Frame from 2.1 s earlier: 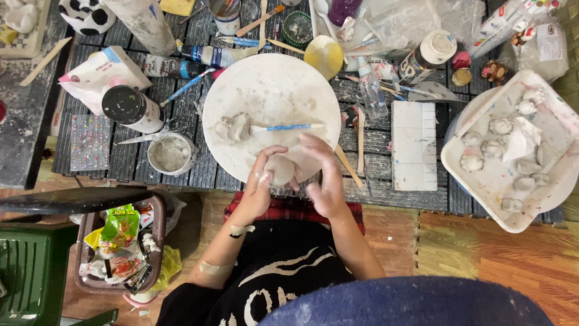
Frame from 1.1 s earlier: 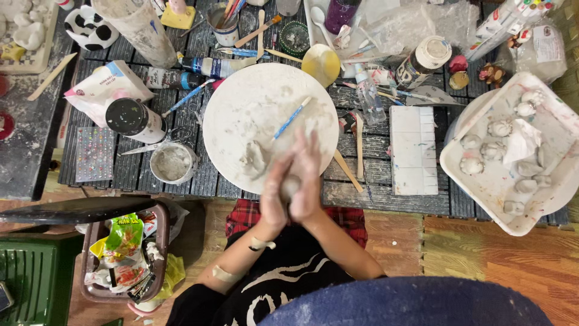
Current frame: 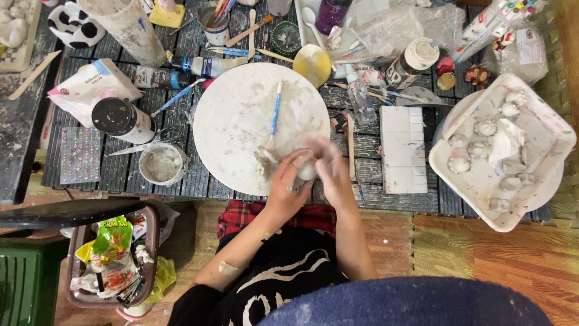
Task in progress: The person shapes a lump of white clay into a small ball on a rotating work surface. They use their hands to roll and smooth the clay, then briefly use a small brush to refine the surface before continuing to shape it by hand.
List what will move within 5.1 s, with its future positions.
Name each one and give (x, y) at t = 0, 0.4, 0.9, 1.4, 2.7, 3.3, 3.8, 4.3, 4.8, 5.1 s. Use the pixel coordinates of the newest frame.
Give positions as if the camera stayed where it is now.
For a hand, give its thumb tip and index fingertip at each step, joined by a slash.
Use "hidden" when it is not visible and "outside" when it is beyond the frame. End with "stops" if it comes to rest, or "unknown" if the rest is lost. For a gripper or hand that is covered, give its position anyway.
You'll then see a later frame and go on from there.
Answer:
white clay ball: (307, 169) (308, 170) (285, 165) hidden (287, 182) (286, 181) (292, 185) (295, 193) stops
left hand: (311, 181)/(310, 154) (293, 191)/(283, 155) (276, 192)/(269, 158) (312, 153)/(314, 136) (298, 199)/(291, 166) (301, 202)/(285, 164) (292, 195)/(292, 170) (297, 203)/(301, 181) (298, 202)/(300, 176) (299, 197)/(303, 172)
right hand: (319, 158)/(319, 134) (290, 178)/(307, 156) (276, 192)/(288, 151) (325, 158)/(329, 135) (295, 181)/(284, 163) (305, 180)/(286, 163) (303, 186)/(294, 165) (306, 189)/(292, 173) (307, 189)/(292, 169) (303, 190)/(295, 168)

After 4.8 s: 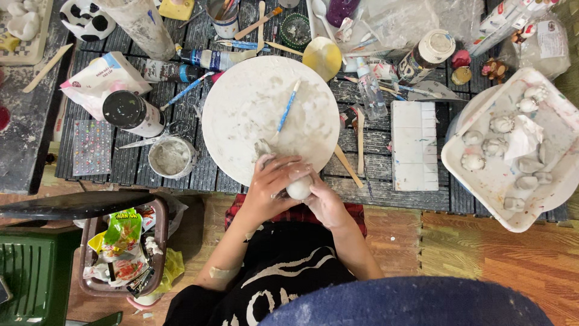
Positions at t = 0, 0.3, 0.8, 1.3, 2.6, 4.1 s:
left hand: (305, 196)/(308, 169) (306, 191)/(311, 166) (304, 193)/(309, 166) (305, 198)/(306, 172) (301, 199)/(298, 175) (299, 204)/(291, 171)
right hand: (314, 182)/(298, 162) (310, 184)/(301, 161) (305, 187)/(301, 163) (309, 187)/(298, 166) (308, 190)/(292, 169) (307, 195)/(293, 170)

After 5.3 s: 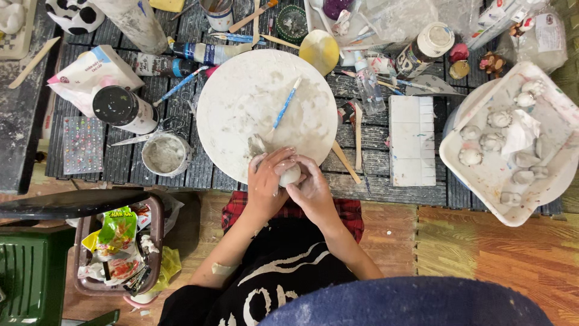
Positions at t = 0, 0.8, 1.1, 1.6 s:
left hand: (300, 175)/(292, 161) (296, 185)/(279, 157) (300, 189)/(289, 165) (302, 193)/(295, 170)
right hand: (287, 186)/(293, 157) (292, 186)/(295, 158) (294, 183)/(290, 157) (303, 188)/(296, 160)

